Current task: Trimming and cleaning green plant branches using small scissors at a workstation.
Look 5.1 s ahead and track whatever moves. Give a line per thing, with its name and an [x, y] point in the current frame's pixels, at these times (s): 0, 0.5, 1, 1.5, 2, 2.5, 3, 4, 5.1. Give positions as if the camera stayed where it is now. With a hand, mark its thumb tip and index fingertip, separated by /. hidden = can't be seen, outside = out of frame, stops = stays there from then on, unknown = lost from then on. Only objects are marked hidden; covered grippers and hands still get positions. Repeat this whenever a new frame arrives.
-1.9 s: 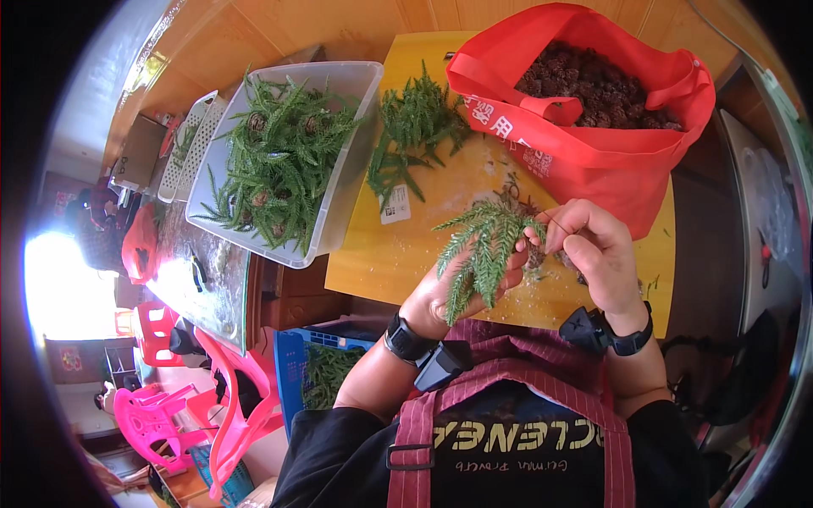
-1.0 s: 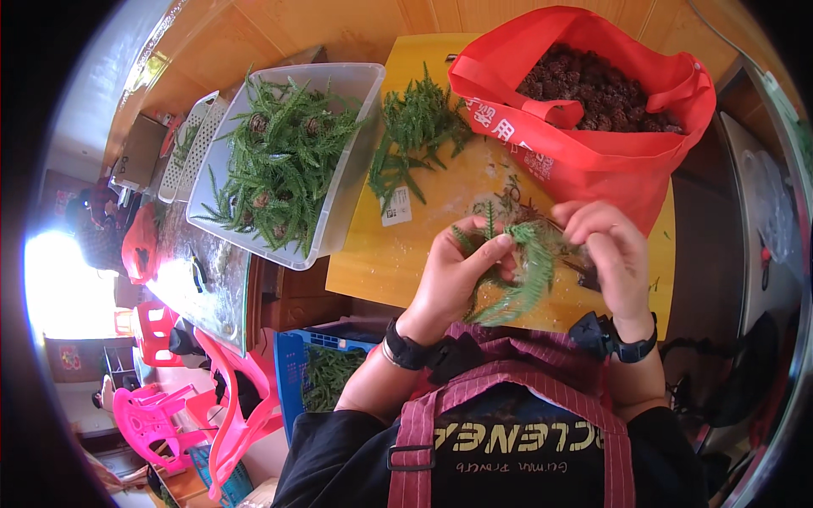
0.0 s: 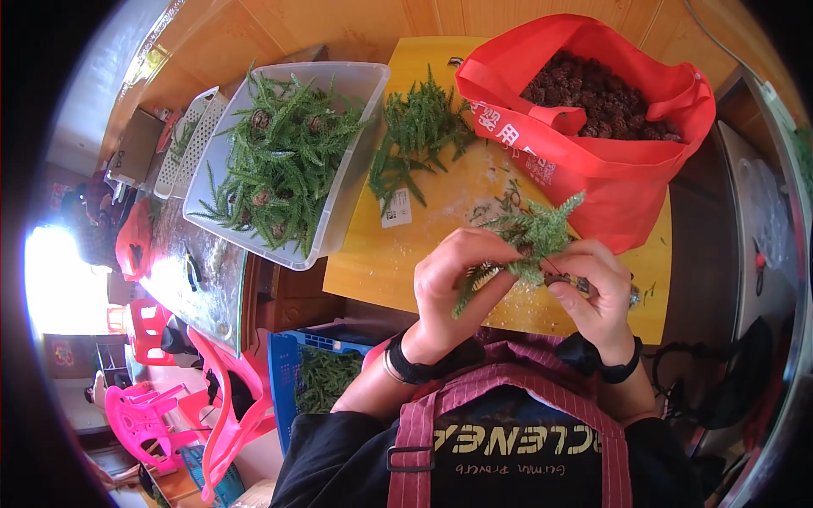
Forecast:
green pine sprig with pine cone: [527, 245] [523, 250] [526, 250] [524, 243] [529, 243] [526, 244] [517, 251] [528, 296] [523, 262]
left hand: [506, 273]/[509, 255] [507, 297]/[525, 287] [508, 298]/[524, 296] [495, 266]/[504, 261] [509, 260]/[509, 243] [509, 255]/[507, 239] [512, 257]/[510, 238] [517, 321]/[528, 306] [516, 296]/[522, 289]
right hand: [549, 291]/[553, 266] [549, 294]/[552, 269] [546, 297]/[550, 272] [547, 303]/[553, 276] [534, 283]/[555, 259] [538, 267]/[553, 238] [533, 266]/[536, 222] [543, 319]/[538, 288] [545, 287]/[562, 292]

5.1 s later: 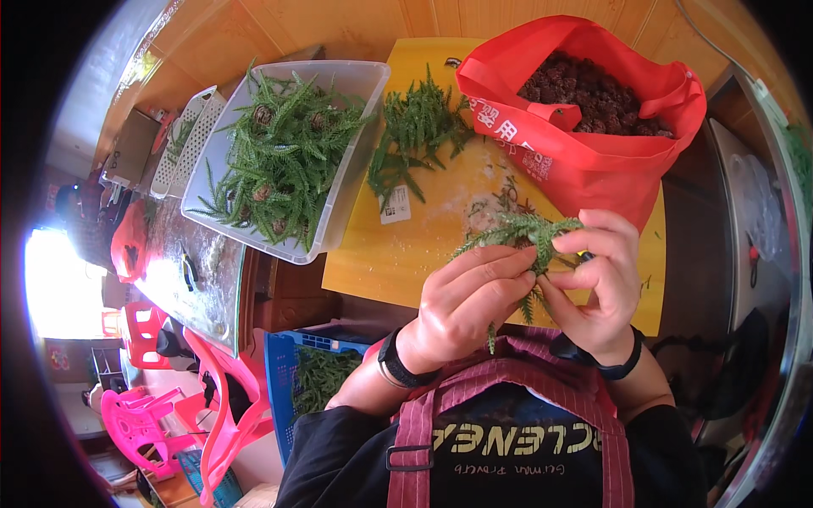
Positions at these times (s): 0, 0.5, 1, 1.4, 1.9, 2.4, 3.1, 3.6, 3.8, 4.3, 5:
green pine sprig with pine cone: [525, 251] [532, 281] [535, 271] [533, 288] [530, 297] [521, 316] [523, 236] [511, 219] [510, 265] [551, 307] [552, 315]
yellow and black needle-nose pliers: [584, 257] [584, 257] [584, 257] [593, 249] [626, 286] [603, 288] [610, 260] [616, 258] [610, 241] [586, 251] [586, 251]
left hand: [518, 285]/[525, 276] [513, 305]/[531, 289] [525, 283]/[509, 256] [522, 290]/[506, 266] [516, 305]/[505, 276] [510, 318]/[508, 290] [521, 256]/[512, 241] [503, 235]/[492, 221] [502, 265]/[487, 240] [547, 316]/[539, 288] [551, 314]/[549, 291]
right hand: [546, 276]/[563, 279] [558, 290]/[559, 277] [607, 286]/[616, 265] [610, 277]/[613, 265] [641, 338]/[657, 311] [624, 332]/[655, 301] [626, 298]/[651, 286] [623, 309]/[632, 287] [623, 279]/[629, 264] [580, 304]/[584, 258] [582, 290]/[587, 270]

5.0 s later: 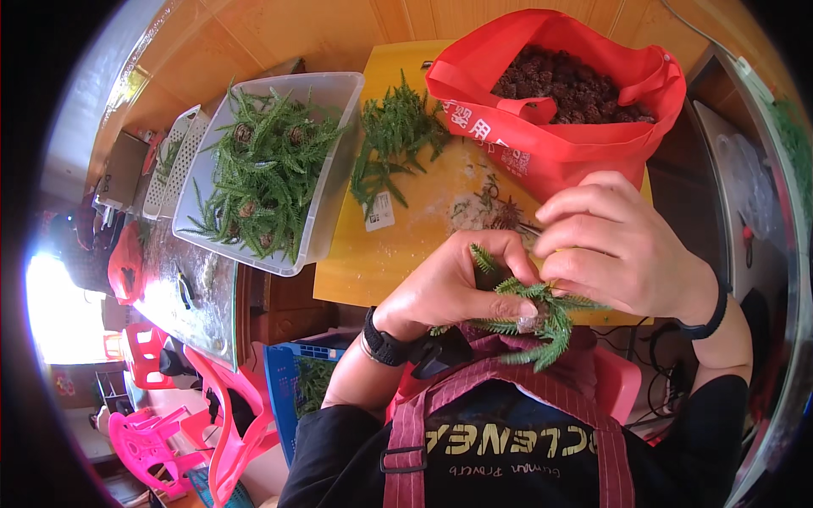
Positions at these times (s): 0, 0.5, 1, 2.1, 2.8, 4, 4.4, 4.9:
green pine sprig with pine cone: [533, 311] [533, 308] [532, 270] [534, 288] [535, 308] [533, 304] [535, 273] [537, 303]
left hand: [533, 310]/[530, 288] [528, 307]/[525, 279] [528, 279]/[522, 263] [535, 293]/[528, 273] [533, 310]/[529, 289] [531, 307]/[522, 285] [529, 290]/[527, 271] [535, 307]/[523, 282]
right hand: [564, 284]/[566, 264] [571, 276]/[568, 265] [567, 255]/[570, 236] [563, 270]/[565, 256] [567, 288]/[573, 273] [563, 279]/[562, 263] [566, 253]/[572, 252] [573, 270]/[570, 270]

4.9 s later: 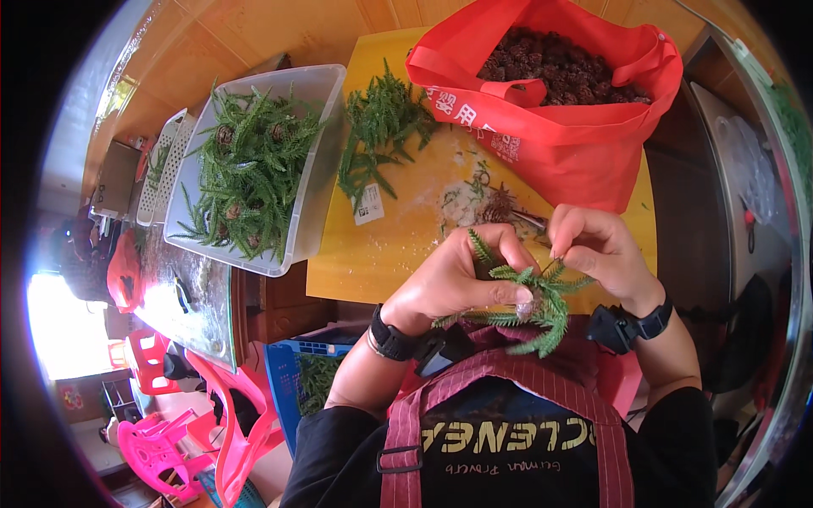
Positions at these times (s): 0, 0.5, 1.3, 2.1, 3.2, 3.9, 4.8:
green pine sprig with pine cone: [530, 296] [531, 300] [515, 224] [522, 236] [530, 262] [510, 265] [506, 266]
yellow and black needle-nose pliers: [550, 230] [550, 230] [550, 230] hidden [562, 231] [611, 253] [591, 259]
left hand: [528, 300]/[515, 273] [530, 301]/[518, 274] [503, 252]/[512, 235] [513, 255]/[515, 241] [524, 265]/[517, 236] [507, 274]/[499, 248] [504, 274]/[497, 251]
right hand: [567, 260]/[565, 260] [560, 260]/[552, 256] [542, 217]/[550, 219] [544, 231]/[546, 222] [573, 255]/[582, 234] [633, 289]/[647, 266] [616, 302]/[628, 271]

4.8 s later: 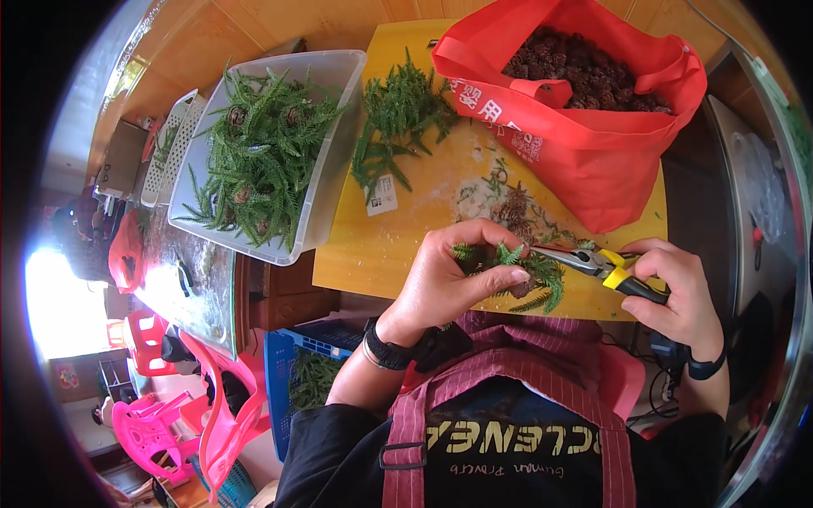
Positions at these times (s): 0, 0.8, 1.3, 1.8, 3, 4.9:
green pine sprig with pine cone: [523, 269] [523, 270] [523, 273] [523, 269] [523, 286] [523, 254]
yellow and black needle-nose pliers: [610, 268] [610, 269] [610, 269] [615, 277] [617, 331] [623, 278]
left hand: [521, 277]/[515, 254] [520, 280]/[513, 259] [519, 284]/[513, 260] [519, 283]/[512, 262] [518, 317]/[521, 290] [525, 275]/[520, 256]
right hand: [629, 312]/[642, 281] [627, 313]/[643, 280] [626, 314]/[644, 281] [635, 314]/[652, 285] [660, 335]/[618, 364] [641, 316]/[667, 304]

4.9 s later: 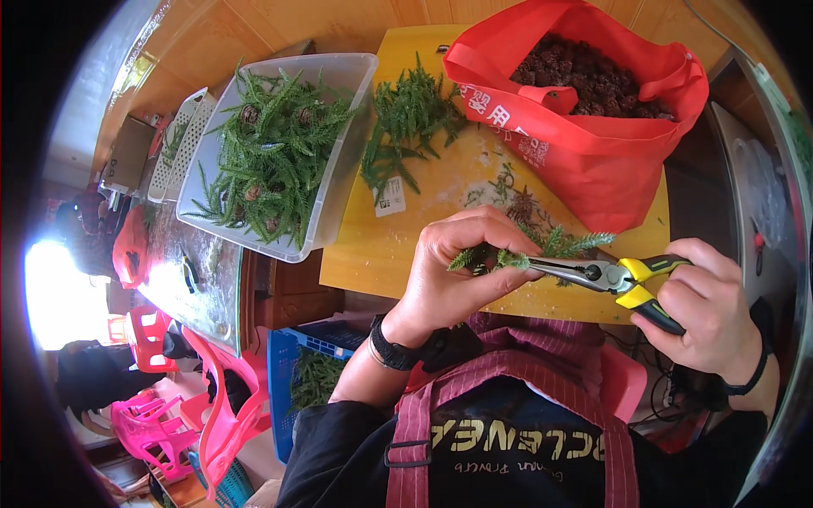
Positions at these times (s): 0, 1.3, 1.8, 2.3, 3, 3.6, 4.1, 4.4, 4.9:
green pine sprig with pine cone: [531, 254] [526, 248] [523, 260] [525, 270] [531, 267] [551, 294] [541, 266] [526, 296] [543, 282]
yellow and black needle-nose pliers: [626, 279] [631, 275] [624, 275] [626, 254] [566, 206] [554, 199] [560, 210] [619, 204] [564, 194]
left hand: [532, 274]/[528, 256] [504, 276]/[513, 271] [528, 294]/[516, 271] [527, 280]/[520, 250] [513, 243]/[526, 234] [515, 263]/[534, 231] [507, 255]/[501, 248] [515, 262]/[514, 254] [524, 277]/[523, 254]
right hand: [643, 317]/[669, 305] [656, 300]/[678, 284] [653, 305]/[675, 290] [636, 303]/[647, 273] [559, 270]/[574, 238] [565, 274]/[544, 236] [568, 252]/[552, 236] [569, 307]/[582, 229] [556, 255]/[556, 226]

